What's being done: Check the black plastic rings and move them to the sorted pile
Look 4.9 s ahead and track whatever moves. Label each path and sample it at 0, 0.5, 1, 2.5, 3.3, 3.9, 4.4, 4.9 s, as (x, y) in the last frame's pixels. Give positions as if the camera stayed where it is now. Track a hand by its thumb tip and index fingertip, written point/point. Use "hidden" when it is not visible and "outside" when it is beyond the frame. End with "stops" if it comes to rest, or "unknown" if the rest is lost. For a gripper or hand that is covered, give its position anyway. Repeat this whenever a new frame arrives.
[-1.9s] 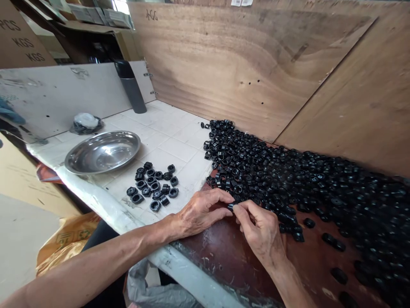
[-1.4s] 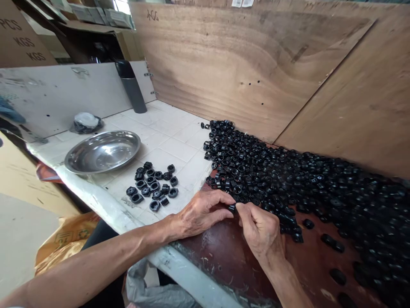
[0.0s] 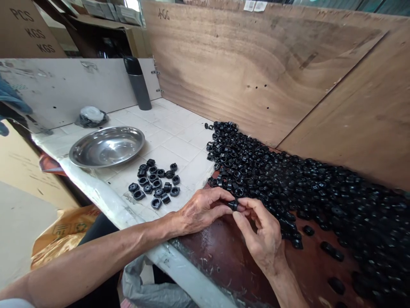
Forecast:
black plastic ring: (233, 204) (234, 209) (224, 211) (178, 202) stops
left hand: (231, 208)/(235, 201) (234, 214)/(237, 206) (224, 218)/(227, 212) (233, 216)/(236, 210) (238, 221)/(239, 210) (238, 222)/(240, 208) (237, 218)/(239, 205) (236, 216)/(238, 202)
right hand: (237, 212)/(237, 211) (239, 208)/(236, 216) (229, 218)/(225, 216) (237, 215)/(236, 209) (243, 216)/(239, 210) (243, 214)/(242, 209) (243, 214)/(239, 203) (245, 213)/(247, 232)

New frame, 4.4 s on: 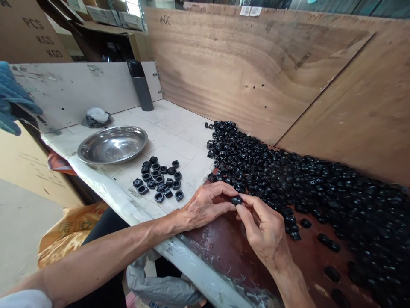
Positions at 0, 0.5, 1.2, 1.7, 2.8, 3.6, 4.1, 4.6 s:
black plastic ring: (236, 201) (235, 200) (228, 209) hidden (184, 169) stops
left hand: (235, 208)/(237, 197) (234, 206)/(236, 194) (228, 213)/(237, 207) (193, 189)/(194, 188) (230, 208)/(232, 196) (234, 209)/(234, 198) stops
right hand: (240, 204)/(237, 195) (242, 203)/(245, 221) (233, 201)/(233, 212) (247, 213)/(249, 209) (236, 204)/(235, 198) (237, 205)/(236, 202) (237, 201)/(239, 215) (236, 205)/(235, 202)

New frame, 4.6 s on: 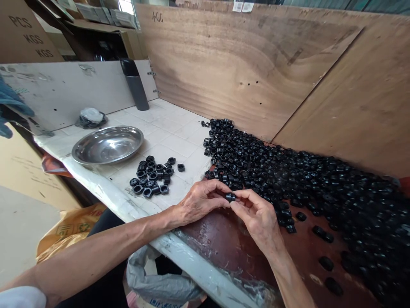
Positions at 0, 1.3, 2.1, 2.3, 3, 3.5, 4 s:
black plastic ring: (231, 197) (224, 196) (214, 208) (202, 201) (169, 180) stops
black plastic ring: hidden hidden hidden hidden (227, 202) (239, 197) (231, 195)
left hand: (232, 204)/(231, 195) (229, 201)/(230, 192) (211, 206)/(219, 205) (195, 193)/(192, 196) (201, 183)/(208, 176) (213, 195)/(225, 181) (218, 198)/(225, 187)
right hand: (232, 201)/(231, 198) (239, 196)/(237, 214) (229, 203)/(231, 210) (241, 204)/(243, 204) (228, 204)/(225, 202) (237, 198)/(237, 194) (232, 199)/(231, 193)

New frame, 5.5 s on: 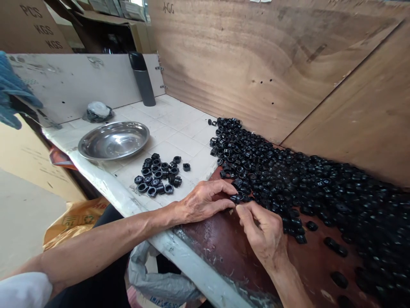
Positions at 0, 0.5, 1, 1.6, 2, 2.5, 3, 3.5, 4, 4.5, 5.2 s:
black plastic ring: (236, 198) (235, 200) (211, 191) (186, 181) stops
black plastic ring: hidden hidden hidden (260, 212) (237, 204) (233, 206) (234, 210) (236, 208) (232, 202) (229, 208) (175, 197)
right hand: (240, 206)/(241, 221) (238, 204)/(237, 201) (252, 202)/(255, 211) (258, 211)/(257, 209) (240, 208)/(239, 200) (239, 209)/(234, 204) (240, 204)/(238, 212) (242, 204)/(239, 213) (237, 209)/(238, 213) (237, 209)/(241, 221) (260, 209)/(259, 203)

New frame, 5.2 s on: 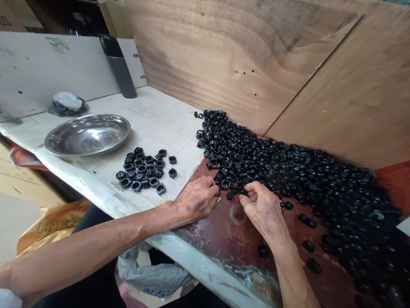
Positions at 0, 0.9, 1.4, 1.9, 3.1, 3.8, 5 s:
black plastic ring: (244, 193) (224, 189) (226, 189) (225, 191) (224, 186) (218, 197) (169, 180)
left hand: (217, 195)/(214, 198) (224, 195)/(224, 183) (226, 196)/(227, 185) (225, 197)/(229, 188) (225, 193)/(226, 184) (215, 198)/(223, 195) (222, 194)/(225, 186)
right hand: (244, 195)/(243, 190) (229, 192)/(227, 188) (229, 191)/(227, 188) (227, 189)/(227, 193) (228, 191)/(228, 193) unknown

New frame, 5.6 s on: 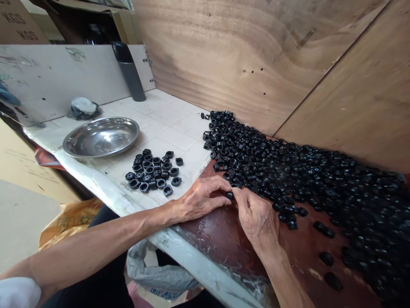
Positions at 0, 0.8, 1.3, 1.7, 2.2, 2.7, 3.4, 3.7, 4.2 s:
black plastic ring: (230, 195) (229, 189) (230, 192) (227, 195) (184, 170) stops
left hand: (232, 202)/(235, 193) (228, 196)/(233, 189) (230, 198)/(233, 191) (222, 199)/(230, 193) (218, 185)/(218, 182) (231, 191)/(234, 194) (224, 197)/(232, 189) (224, 199)/(230, 184) (228, 197)/(232, 187)
right hand: (236, 190)/(236, 203) (232, 195)/(235, 206) (235, 193)/(233, 190) (231, 192)/(231, 201) (251, 198)/(250, 193) (241, 199)/(239, 195) (233, 196)/(228, 190) (231, 196)/(232, 190) (233, 194)/(232, 189)

